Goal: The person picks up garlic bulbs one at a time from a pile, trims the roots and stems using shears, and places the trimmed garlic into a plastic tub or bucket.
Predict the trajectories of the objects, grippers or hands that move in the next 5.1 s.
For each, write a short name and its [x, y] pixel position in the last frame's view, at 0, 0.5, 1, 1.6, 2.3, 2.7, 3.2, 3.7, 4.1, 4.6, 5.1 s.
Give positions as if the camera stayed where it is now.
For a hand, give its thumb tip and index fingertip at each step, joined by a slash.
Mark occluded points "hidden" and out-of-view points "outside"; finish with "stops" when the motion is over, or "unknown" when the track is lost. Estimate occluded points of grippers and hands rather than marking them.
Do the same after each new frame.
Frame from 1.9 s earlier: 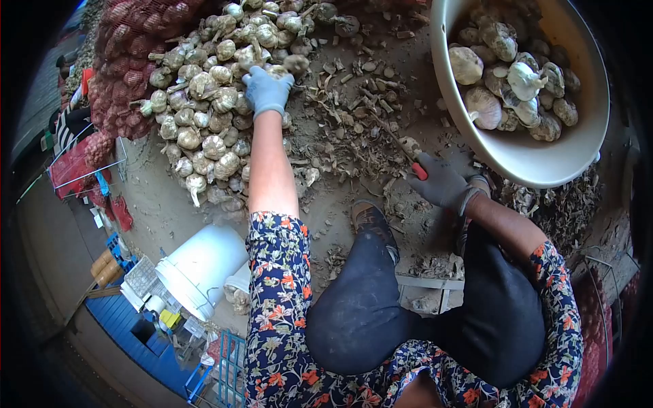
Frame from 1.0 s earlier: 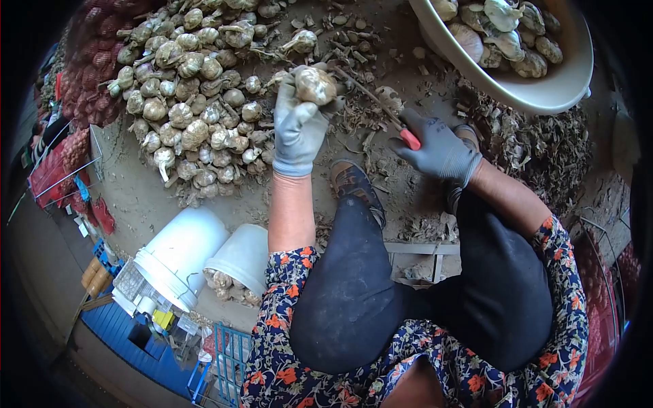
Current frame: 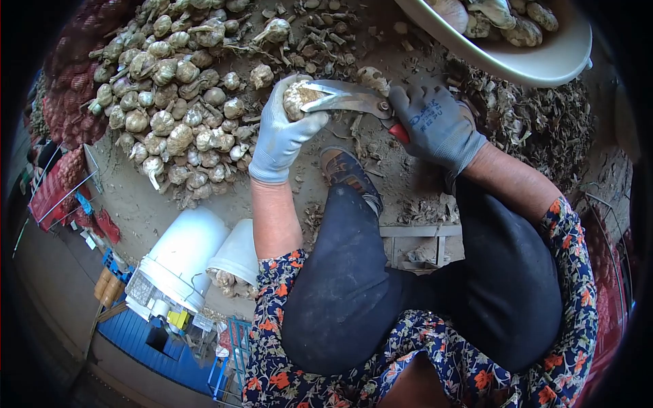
red-handled shears: [375, 105] [380, 108] [406, 125] [371, 81] [366, 87] [364, 102] [370, 100] [371, 111] [408, 113] [384, 109] [356, 100]
garlic bulb: [302, 99] [309, 105] [405, 29] [481, 30] stops
garlic bulb: [276, 30] [276, 30] [276, 30] [285, 63] [289, 83] [298, 86] [305, 88] [307, 87] outside outside outside
garlic bulb: [261, 75] [261, 75] [261, 75] [261, 75] [261, 75] [261, 75] [261, 75] [261, 75] [261, 75] [270, 71] [299, 84]
left hand: [326, 118]/[307, 80] [324, 119]/[318, 83] [402, 73]/outside [309, 74]/[284, 46] [317, 91]/[279, 65] [320, 92]/[279, 65] [326, 94]/[291, 71] [329, 95]/[299, 71] [376, 30]/outside [272, 83]/[263, 58] [319, 95]/[292, 79]
right hand: [397, 125]/[399, 91] [401, 127]/[408, 99] [401, 129]/[411, 121] [385, 105]/[394, 79] [377, 113]/[390, 94] [387, 133]/[393, 105] [385, 123]/[396, 99] [365, 141]/[382, 121] [395, 128]/[410, 134] [390, 138]/[402, 132] [363, 121]/[374, 108]

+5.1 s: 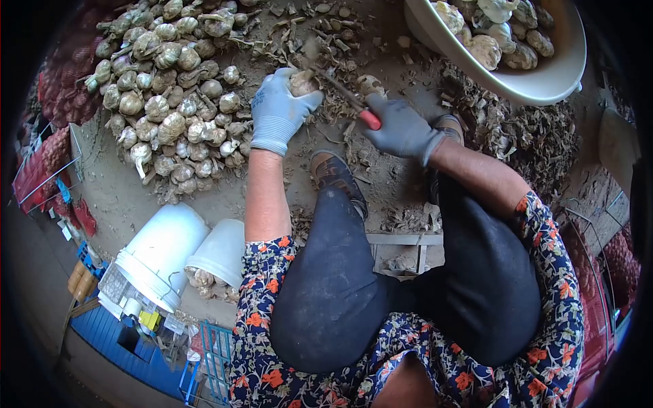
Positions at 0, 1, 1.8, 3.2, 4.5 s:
red-handled shears: [357, 105] [375, 109] [397, 121] [349, 97] [384, 127]
garlic bulb: [302, 84] [313, 91] [473, 15] [526, 38] [526, 38]
garlic bulb: [231, 102] [231, 102] [231, 102] [296, 99] outside
left hand: [321, 97]/[296, 78] [335, 109]/[315, 73] [387, 56]/outside [312, 114]/[290, 82] [480, 26]/outside
right hand: [362, 125]/[373, 114] [394, 137]/[399, 103] [393, 133]/[404, 118] [367, 121]/[377, 101] [370, 139]/[375, 137]

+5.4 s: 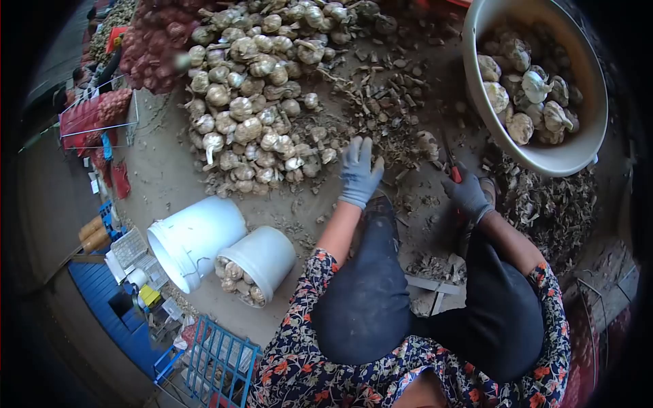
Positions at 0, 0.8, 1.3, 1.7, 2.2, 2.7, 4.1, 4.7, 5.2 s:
red-handled shears: [452, 166] [477, 160] hidden hidden hidden [381, 121] [464, 198] [438, 164] [444, 164]
garlic bulb: hidden hidden hidden [404, 51] [393, 150] stops
garlic bulb: hidden [392, 23] [405, 35] [414, 44] [368, 147] stops
left hand: [380, 161]/[366, 139] [420, 66]/[406, 49] [439, 7]/outside [387, 46]/[381, 37] [386, 20]/[394, 11] [325, 123]/[327, 107] [304, 159]/[290, 164] [350, 145]/[351, 142] [328, 134]/[317, 127]
right hand: [444, 182]/[450, 176] [463, 164]/[468, 154] [471, 152]/[473, 133] [468, 130]/[470, 122] [469, 119]/[471, 123] [389, 133]/[395, 131] [457, 185]/[458, 187] [426, 179]/[430, 178] [431, 179]/[436, 180]

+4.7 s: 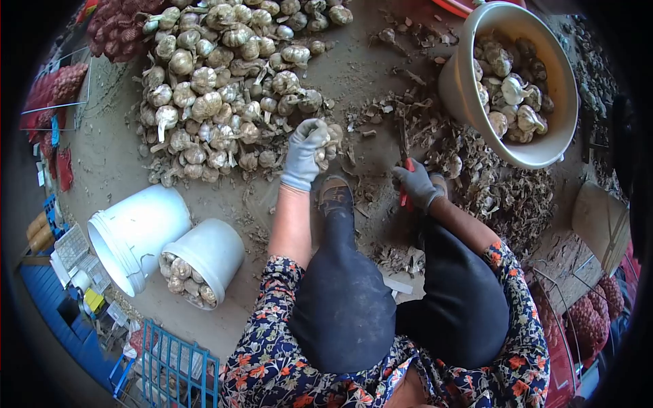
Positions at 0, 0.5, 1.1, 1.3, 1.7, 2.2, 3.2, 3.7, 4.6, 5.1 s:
red-handled shears: [405, 155] [411, 155] [413, 157] [390, 145] [427, 138] [385, 167] [406, 168] [406, 176] [498, 238] [459, 224]
garlic bulb: [339, 147] [339, 147] [339, 147] [339, 147] [319, 162] [332, 146] [362, 143] [372, 154] hidden hidden
garlic bulb: [334, 134] [334, 134] [334, 134] [334, 134] [334, 134] hidden hidden hidden hidden [396, 138]
left hand: [322, 126]/[324, 124] [292, 117]/[279, 110] outside [268, 110]/[272, 113] [327, 168]/[304, 149] [346, 153]/[336, 139] [375, 164]/[369, 120] [374, 191]/[384, 136] [433, 292]/[463, 243] [422, 162]/[420, 135]
right hand: [392, 169]/[395, 168] [398, 170]/[401, 171] [404, 171]/[410, 159] [388, 160]/[391, 150] [418, 137]/[415, 141] [401, 186]/[403, 158] [413, 192]/[423, 168] [419, 193]/[432, 178] [482, 263]/[494, 248] [455, 237]/[456, 235]

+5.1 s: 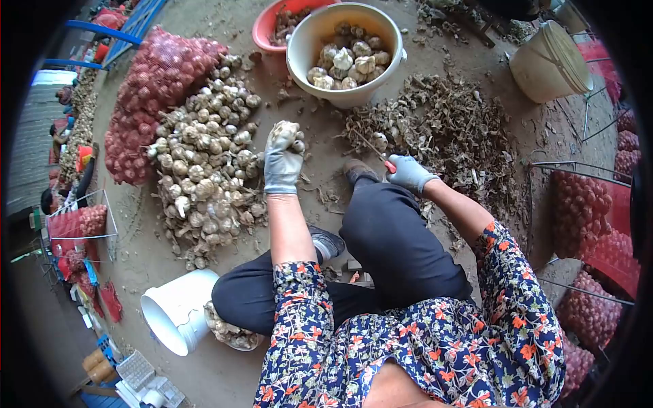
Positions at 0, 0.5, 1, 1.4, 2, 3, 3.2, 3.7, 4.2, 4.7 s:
red-handled shears: [383, 159] [336, 147] [314, 158] [308, 156] [281, 185] [285, 188] [287, 187] [306, 190] [303, 184] [341, 184]
garlic bulb: [285, 136] [285, 149] [271, 178] [252, 194] [217, 196] [223, 193] [232, 192] [251, 184] [240, 171] [249, 131]
left hand: [288, 133]/[283, 124] [294, 156]/[276, 134] [285, 191]/[267, 159] [269, 228]/[243, 189] [240, 229]/[212, 197] [243, 205]/[216, 187] [254, 210]/[226, 185] [272, 203]/[253, 173] [260, 197]/[234, 161] [253, 127]/[251, 118]
right hand: [385, 170]/[392, 170] [345, 165]/[353, 141] [330, 165]/[323, 142] [333, 164]/[333, 144] [313, 190]/[299, 170] [303, 204]/[308, 184] [307, 202]/[311, 182] [323, 208]/[335, 191] [320, 206]/[331, 182] [340, 199]/[342, 203]

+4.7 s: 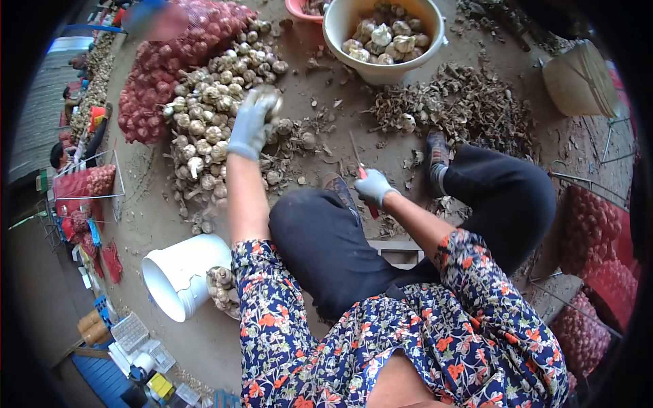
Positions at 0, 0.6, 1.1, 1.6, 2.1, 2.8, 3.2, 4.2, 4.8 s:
red-handled shears: [359, 166] [352, 140] [322, 156] [311, 154] [311, 159] [314, 167] [318, 150] [341, 157] [319, 148]
garlic bulb: [306, 141] [304, 145] [281, 153] [280, 154] [280, 155] [275, 157] [280, 158] hidden hidden
garlic bulb: [284, 128] [284, 128] [284, 128] [284, 128] [284, 128] [284, 128] [284, 128] [279, 124] [278, 144]
left hand: [272, 98]/[272, 88] [310, 154]/[298, 144] [288, 155]/[280, 144] [291, 157]/[272, 138] [288, 154]/[271, 138] [273, 158]/[272, 142] [282, 156]/[282, 143] [284, 139]/[283, 122] [287, 146]/[275, 138]
right hand: [355, 182]/[357, 187] [350, 152]/[355, 154] [331, 172]/[336, 155] [321, 170]/[323, 147] [322, 177]/[328, 162] [313, 183]/[319, 172] [310, 167]/[321, 174] [337, 173]/[345, 175] [326, 164]/[331, 147]

